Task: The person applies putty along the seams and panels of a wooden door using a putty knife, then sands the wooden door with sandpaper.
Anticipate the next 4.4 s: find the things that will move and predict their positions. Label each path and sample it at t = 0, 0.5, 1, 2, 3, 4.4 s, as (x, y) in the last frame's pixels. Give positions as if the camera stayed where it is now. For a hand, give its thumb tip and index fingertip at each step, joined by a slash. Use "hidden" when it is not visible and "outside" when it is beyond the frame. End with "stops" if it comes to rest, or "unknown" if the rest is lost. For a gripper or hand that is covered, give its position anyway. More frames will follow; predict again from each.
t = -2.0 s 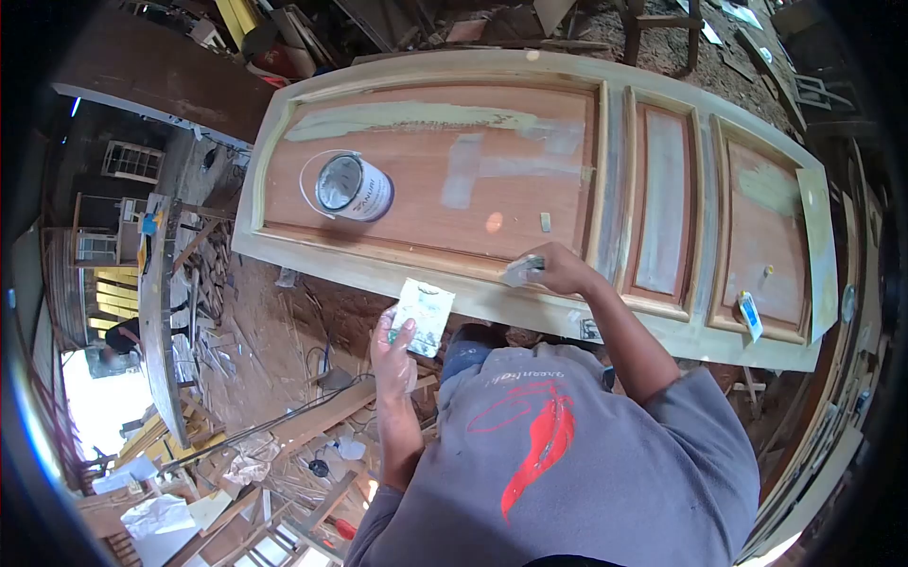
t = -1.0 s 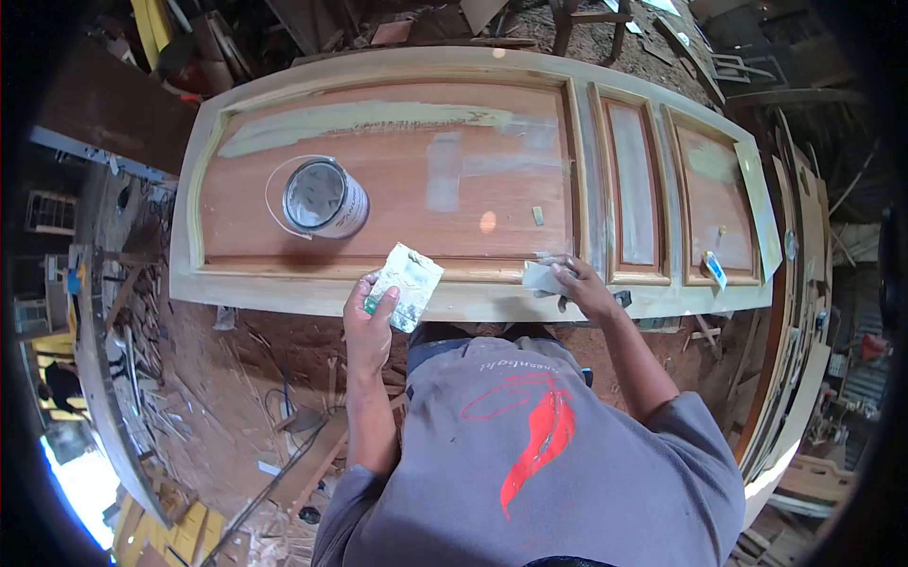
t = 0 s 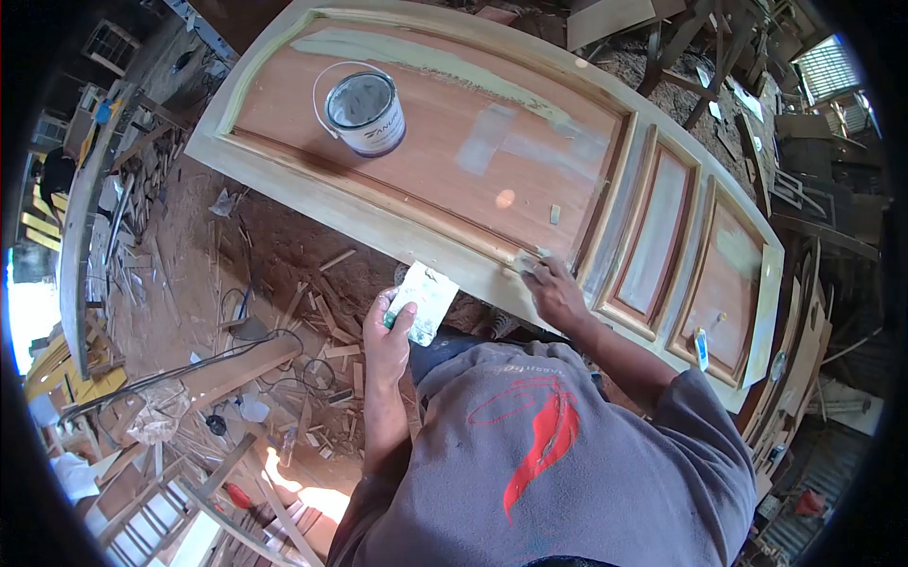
wide putty knife with green handle: (421, 303) (420, 301) (407, 296) (359, 174) (290, 142) (283, 160)
small gray putty scraper blade: (526, 264) (524, 277) (530, 304) (452, 283) (367, 252) (369, 251)
left hand: (411, 303)/(410, 291) (411, 301)/(411, 290) (400, 295)/(400, 282) (352, 166)/(359, 160) (280, 136)/(289, 126) (274, 155)/(283, 146)
right hand: (534, 292)/(524, 275) (532, 295)/(526, 273) (537, 301)/(542, 262) (476, 278)/(512, 265) (379, 235)/(392, 196) (379, 233)/(398, 200)

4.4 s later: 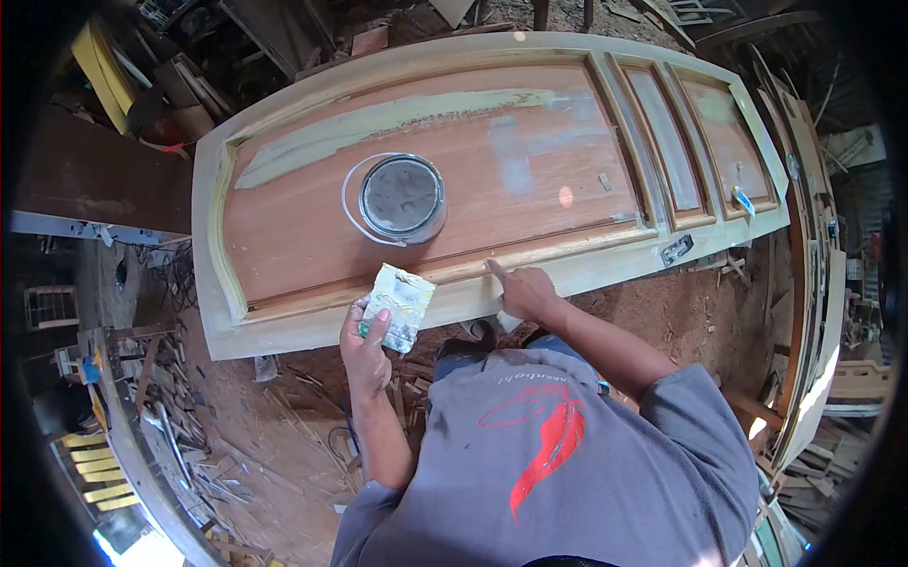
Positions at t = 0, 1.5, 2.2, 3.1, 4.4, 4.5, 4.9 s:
wide putty knife with green handle: (396, 308) (380, 297) (388, 294) (370, 295) (347, 324) (331, 313) (287, 285)
small gray putty scraper blade: (508, 319) hidden hidden (532, 266) (444, 283) (448, 286) (439, 296)
left hand: (385, 310)/(378, 294) (369, 299)/(363, 283) (375, 296)/(369, 279) (359, 298)/(353, 283) (337, 330)/(328, 315) (319, 318)/(313, 304) (275, 285)/(275, 273)
right hand: (505, 298)/(495, 260) (529, 296)/(521, 256) (546, 281)/(544, 247) (526, 263)/(533, 248) (456, 295)/(445, 285) (459, 300)/(445, 283) (441, 320)/(432, 266)

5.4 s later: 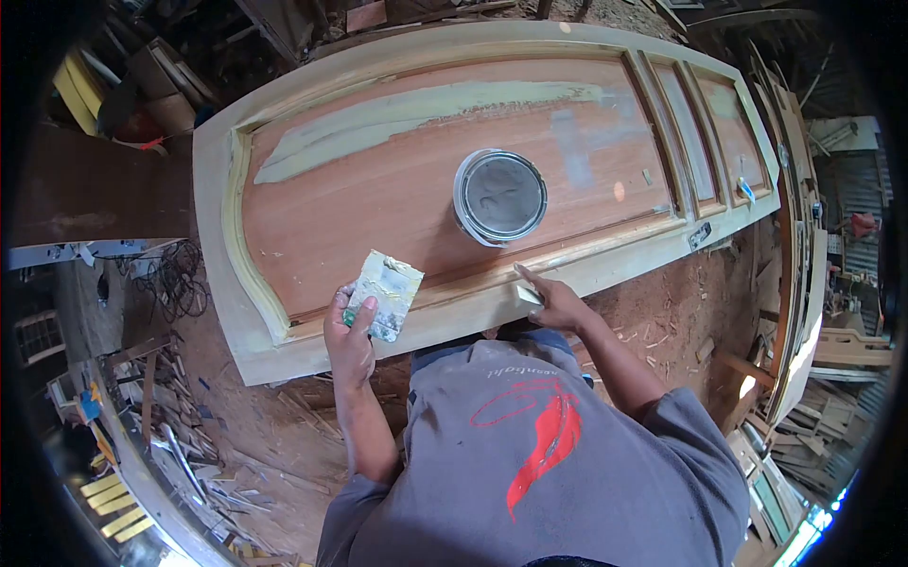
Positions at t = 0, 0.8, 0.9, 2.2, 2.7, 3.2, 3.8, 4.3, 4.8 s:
wide putty knife with green handle: (383, 295) (374, 287) (373, 287) (362, 297) (376, 298) (417, 304) (415, 313) (263, 370) (287, 329)
small gray putty scraper blade: (528, 293) (521, 287) (522, 287) (509, 302) (518, 304) (471, 286) (470, 317) (508, 295) (523, 303)
left hand: (371, 297)/(365, 282) (361, 291)/(355, 271) (359, 291)/(353, 271) (350, 300)/(345, 283) (362, 303)/(357, 285) (415, 319)/(406, 299) (402, 337)/(393, 317) (261, 379)/(251, 370) (280, 337)/(273, 326)
right hand: (531, 317)/(518, 266) (535, 299)/(521, 268) (538, 299)/(525, 267) (521, 318)/(508, 276) (528, 321)/(519, 278) (488, 319)/(467, 286) (476, 331)/(460, 312) (524, 287)/(497, 273) (539, 299)/(513, 283)

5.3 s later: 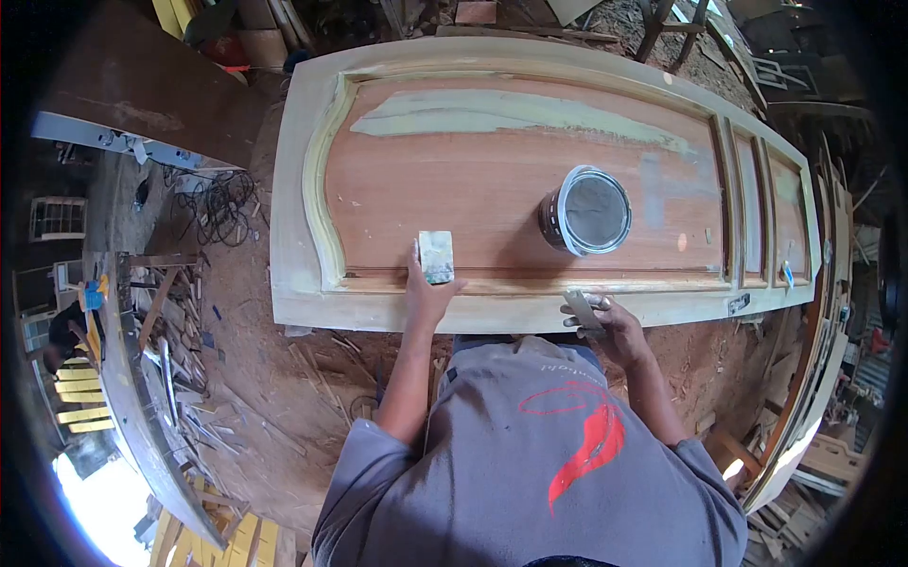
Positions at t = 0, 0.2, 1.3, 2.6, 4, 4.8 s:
wide putty knife with green handle: (436, 257) (437, 256) (484, 260) stops
small gray putty scraper blade: (583, 313) (584, 312) (641, 329) (730, 309) (785, 306) (771, 294)
left hand: (461, 279)/(412, 241) (461, 287)/(413, 244) (459, 270)/(427, 244) (490, 314)/(478, 290) (704, 253)/(688, 250) (696, 255)/(684, 250)
right hand: (598, 312)/(576, 294) (602, 316)/(577, 298) (651, 337)/(633, 313) (737, 317)/(725, 295) (785, 313)/(784, 302) (769, 303)/(771, 291)

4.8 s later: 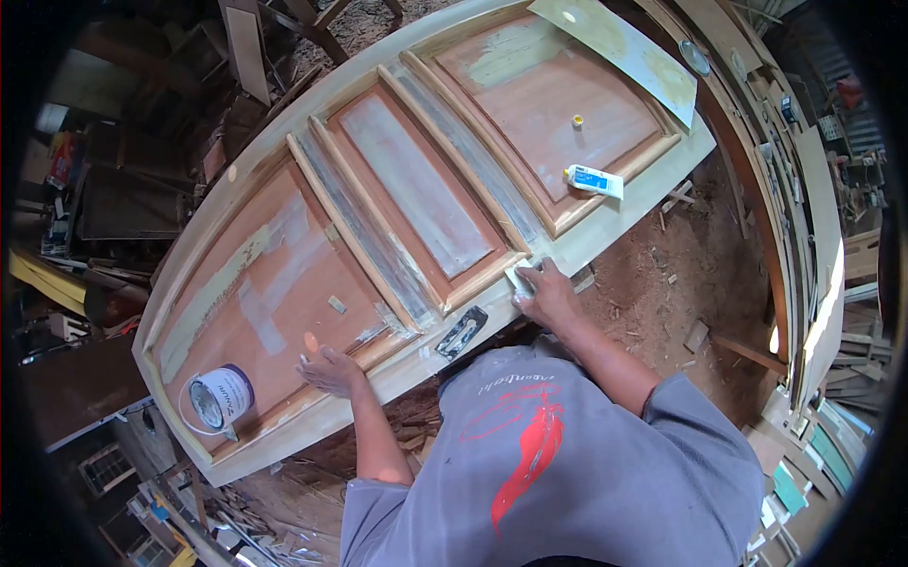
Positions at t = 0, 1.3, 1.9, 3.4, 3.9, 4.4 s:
small gray putty scraper blade: (519, 279) (536, 265) (538, 272) (538, 234) (528, 246) (512, 263)
right hand: (518, 300)/(522, 271) (534, 285)/(538, 255) (535, 283)/(538, 262) (543, 240)/(543, 236) (533, 264)/(535, 253) (532, 305)/(497, 265)

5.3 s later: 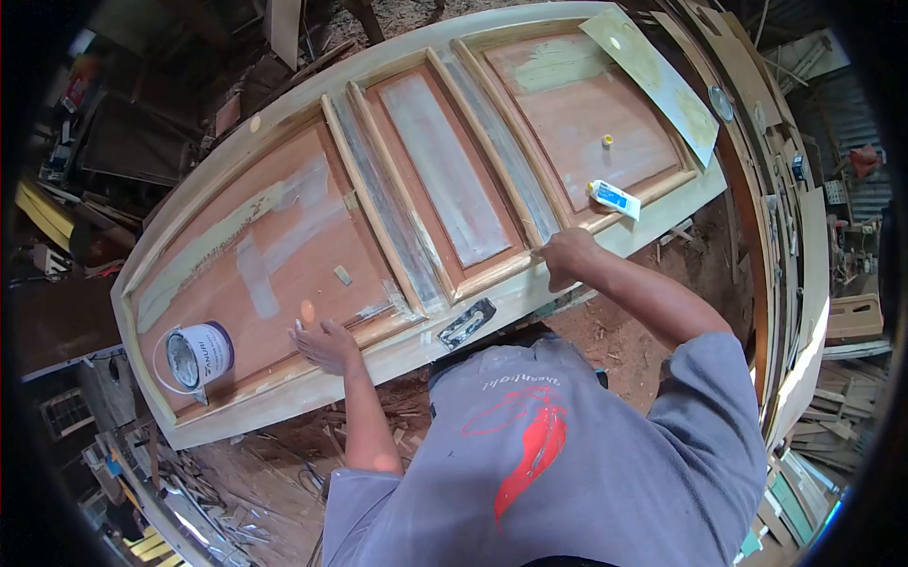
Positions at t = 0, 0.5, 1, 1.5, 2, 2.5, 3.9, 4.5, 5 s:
small gray putty scraper blade: hidden hidden (479, 329) (488, 295) (506, 280) (505, 279) (670, 201) (687, 209) (680, 239)
left hand: (321, 324)/(295, 325) (322, 324)/(296, 325) (321, 323)/(296, 324) (322, 324)/(297, 325) (322, 321)/(299, 322) (320, 326)/(294, 325) (584, 224)/(569, 196) (600, 266)/(592, 235) (594, 267)/(586, 249)
right hand: (559, 286)/(549, 266) (554, 288)/(554, 264) (489, 339)/(473, 280) (497, 305)/(488, 280) (511, 288)/(501, 272) (515, 281)/(495, 267) (676, 206)/(662, 198) (692, 214)/(681, 208) (688, 232)/(669, 232)

